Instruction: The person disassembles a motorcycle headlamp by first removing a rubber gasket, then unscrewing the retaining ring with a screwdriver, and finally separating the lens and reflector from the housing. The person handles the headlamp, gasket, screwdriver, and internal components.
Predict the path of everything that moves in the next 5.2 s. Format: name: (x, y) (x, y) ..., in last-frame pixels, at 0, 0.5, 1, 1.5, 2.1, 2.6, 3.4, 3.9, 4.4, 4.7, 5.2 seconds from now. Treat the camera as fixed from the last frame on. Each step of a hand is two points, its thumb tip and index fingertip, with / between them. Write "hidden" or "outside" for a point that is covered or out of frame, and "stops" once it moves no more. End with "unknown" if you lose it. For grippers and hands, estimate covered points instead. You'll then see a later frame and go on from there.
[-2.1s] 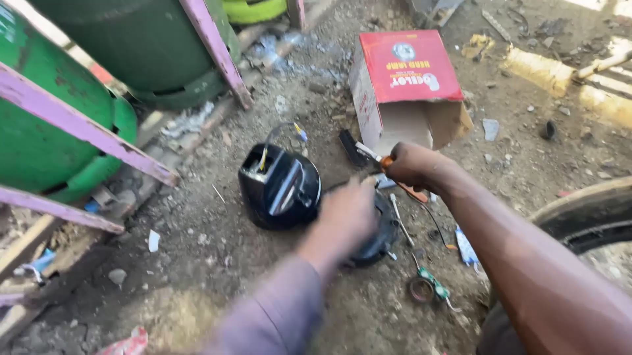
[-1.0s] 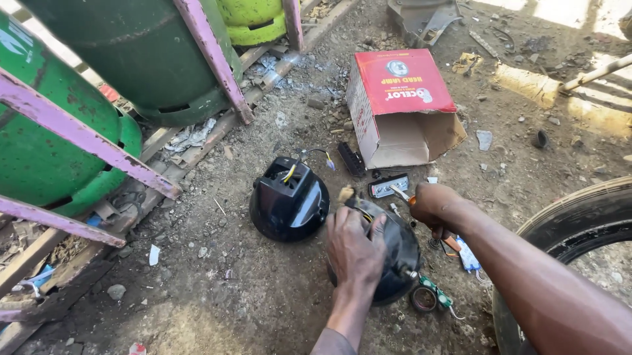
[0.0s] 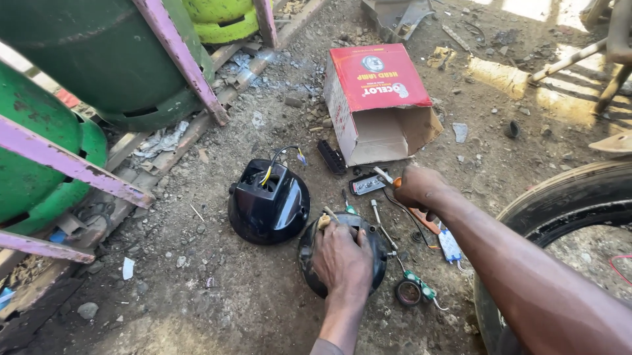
old black headlamp with yellowed lens: (342, 256) (341, 256) (344, 247) (341, 238) (345, 233) (343, 230) (343, 231) (349, 229) (353, 222) (347, 221) (342, 226)
orange-handled pliers: (409, 194) (417, 197) (393, 228) stops
left hand: (364, 233)/(358, 238) (367, 237)/(357, 237) (322, 221)/(321, 243) (296, 220)/(310, 249) (303, 219)/(315, 249) (306, 218)/(316, 247) (309, 230)/(321, 251) (319, 225)/(324, 257) (330, 213)/(333, 240) (328, 214)/(328, 241) (314, 225)/(317, 238)
right hand: (404, 190)/(411, 203) (413, 195)/(422, 205) (362, 195)/(367, 196) (360, 199)/(360, 203) (361, 199)/(362, 189) (357, 192)/(361, 192) (348, 207)/(355, 198) (362, 207)/(361, 202) (370, 190)/(371, 184) (360, 177)/(360, 185) (368, 192)/(351, 192)

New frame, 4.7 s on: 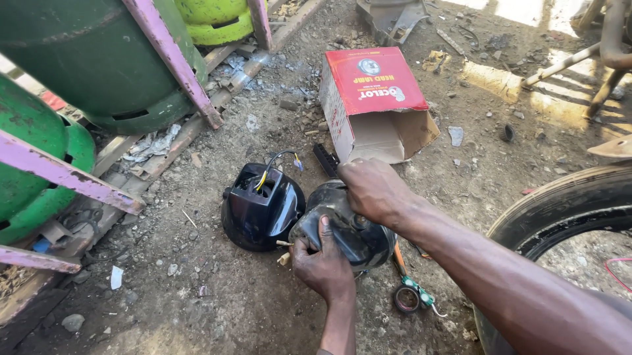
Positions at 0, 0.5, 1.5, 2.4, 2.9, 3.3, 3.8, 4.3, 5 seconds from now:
old black headlamp with yellowed lens: (345, 227) (339, 231) (338, 229) (343, 207) (324, 192) (309, 191) (295, 191) (304, 196) (301, 193)
black rubber gasket strip: hidden hidden hidden hidden (355, 169) (351, 170) (351, 185) (343, 175) (344, 181)
left hand: (325, 220)/(325, 247) (311, 231)/(314, 244) (310, 224)/(316, 243) (302, 203)/(314, 228) (286, 193)/(298, 222) (283, 194)/(291, 233) (287, 201)/(284, 239) (267, 200)/(281, 221) (258, 201)/(276, 227)
right hand: (358, 182)/(358, 189) (367, 197)/(349, 197) (358, 197)/(347, 202) (372, 188)/(376, 174) (350, 170)/(359, 176) (356, 173)/(364, 180) (358, 191)/(370, 185) (358, 182)/(370, 167) (342, 198)/(321, 171)

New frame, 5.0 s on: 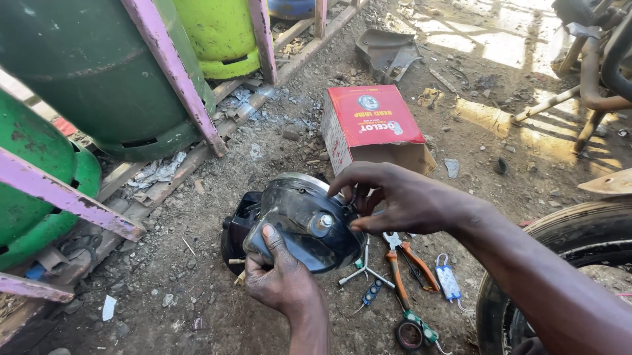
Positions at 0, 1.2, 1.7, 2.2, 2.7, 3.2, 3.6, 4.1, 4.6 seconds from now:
old black headlamp with yellowed lens: (307, 223) (278, 215) (292, 265) (365, 298) (343, 276) (336, 267) (318, 252) (306, 236) (275, 230)
black rubber gasket strip: (351, 212) (368, 221) (433, 182) (416, 176) (507, 166) (382, 227) (408, 225) (418, 167) (418, 168)
left hand: (264, 230)/(281, 257) (253, 237)/(257, 213) (248, 274)/(267, 267) (361, 277)/(316, 280) (346, 249)/(309, 273) (346, 246)/(301, 270) (308, 227)/(296, 257) (251, 221)/(265, 261) (200, 239)/(217, 254)
right hand: (349, 229)/(328, 202) (397, 211)/(396, 211) (467, 130)/(468, 131) (513, 77)/(512, 75) (581, 58)/(576, 74) (360, 212)/(354, 216) (381, 195)/(388, 205) (462, 131)/(465, 134) (482, 129)/(496, 133)

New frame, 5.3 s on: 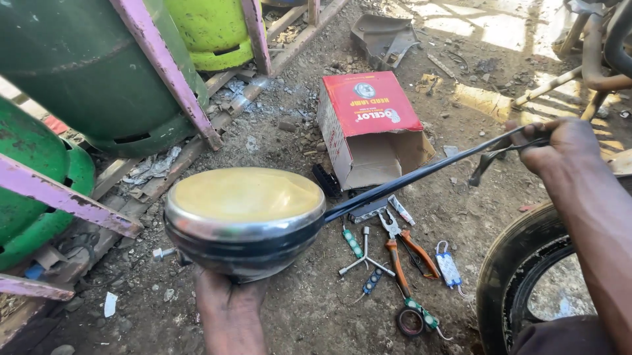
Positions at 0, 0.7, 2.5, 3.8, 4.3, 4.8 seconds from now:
old black headlamp with yellowed lens: (245, 222) (250, 215) (245, 237) (270, 218) (331, 254) (331, 272)
black rubber gasket strip: (454, 159) (336, 223) (453, 174) (429, 153) (423, 141) (369, 165)
left hand: (203, 243)/(213, 215) (241, 284)/(236, 290) (174, 219)/(189, 240) (176, 228)/(205, 204) (258, 231)/(268, 226) (313, 236)/(282, 269)
right hand: (535, 128)/(545, 113) (340, 221)/(343, 227) (549, 89)/(549, 99) (438, 125)/(438, 131) (450, 88)/(444, 91) (361, 127)/(363, 131)

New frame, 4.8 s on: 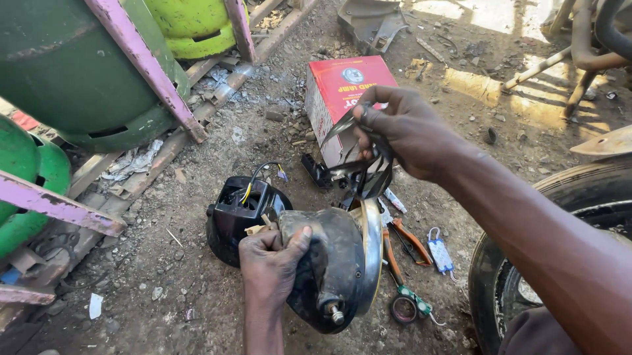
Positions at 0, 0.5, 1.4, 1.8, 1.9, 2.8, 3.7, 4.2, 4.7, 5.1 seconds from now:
old black headlamp with yellowed lens: (328, 264) (327, 270) (327, 270) (329, 262) (331, 259) (351, 205) (391, 162) (396, 172) (389, 181) (397, 182)
black rubber gasket strip: (363, 153) (372, 131) (533, 175) stops
left hand: (307, 228)/(277, 263) (307, 226)/(289, 268) (307, 226)/(289, 267) (296, 221)/(278, 267) (292, 220)/(279, 262) (295, 223)/(306, 202) (324, 182)/(324, 164) (316, 198)/(319, 192) (304, 194)/(315, 215) (316, 199)/(325, 221)
right hand: (354, 113)/(356, 118) (363, 75)/(358, 70) (514, 84)/(507, 81) (399, 151)/(388, 148) (379, 174)/(368, 165) (361, 142)/(363, 154) (432, 93)/(400, 114) (431, 92)/(407, 121) (416, 106)/(402, 138) (418, 108)/(414, 143)

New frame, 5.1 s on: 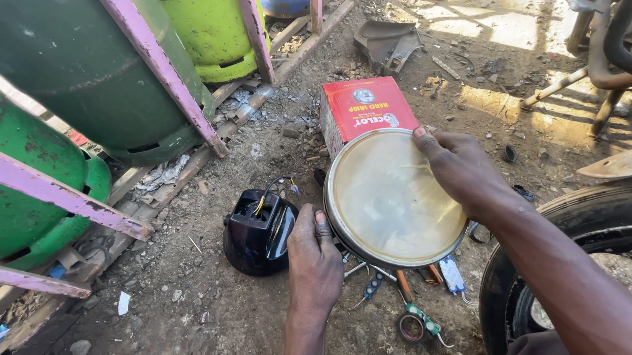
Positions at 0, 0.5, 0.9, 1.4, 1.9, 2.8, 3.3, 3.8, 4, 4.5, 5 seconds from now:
old black headlamp with yellowed lens: (395, 198) (402, 196) (401, 197) (393, 199) (394, 194) (392, 201) (393, 199) (394, 199) (389, 201) (381, 207) (360, 224)
left hand: (317, 212)/(326, 233) (326, 215)/(331, 219) (320, 215)/(328, 218) (317, 213)/(330, 232) (322, 220)/(327, 215) (320, 217)/(335, 232) (320, 218)/(333, 231) (321, 219)/(334, 230) (310, 221)/(326, 225) (307, 221)/(322, 244) (297, 232)/(313, 234)
right hand: (416, 128)/(413, 162) (426, 125)/(425, 161) (422, 130)/(413, 160) (416, 134)/(432, 166) (422, 134)/(430, 164) (417, 140)/(425, 173) (418, 139)/(436, 172) (419, 137)/(436, 170) (415, 139)/(432, 171) (405, 145)/(413, 174) (371, 168)/(395, 186)

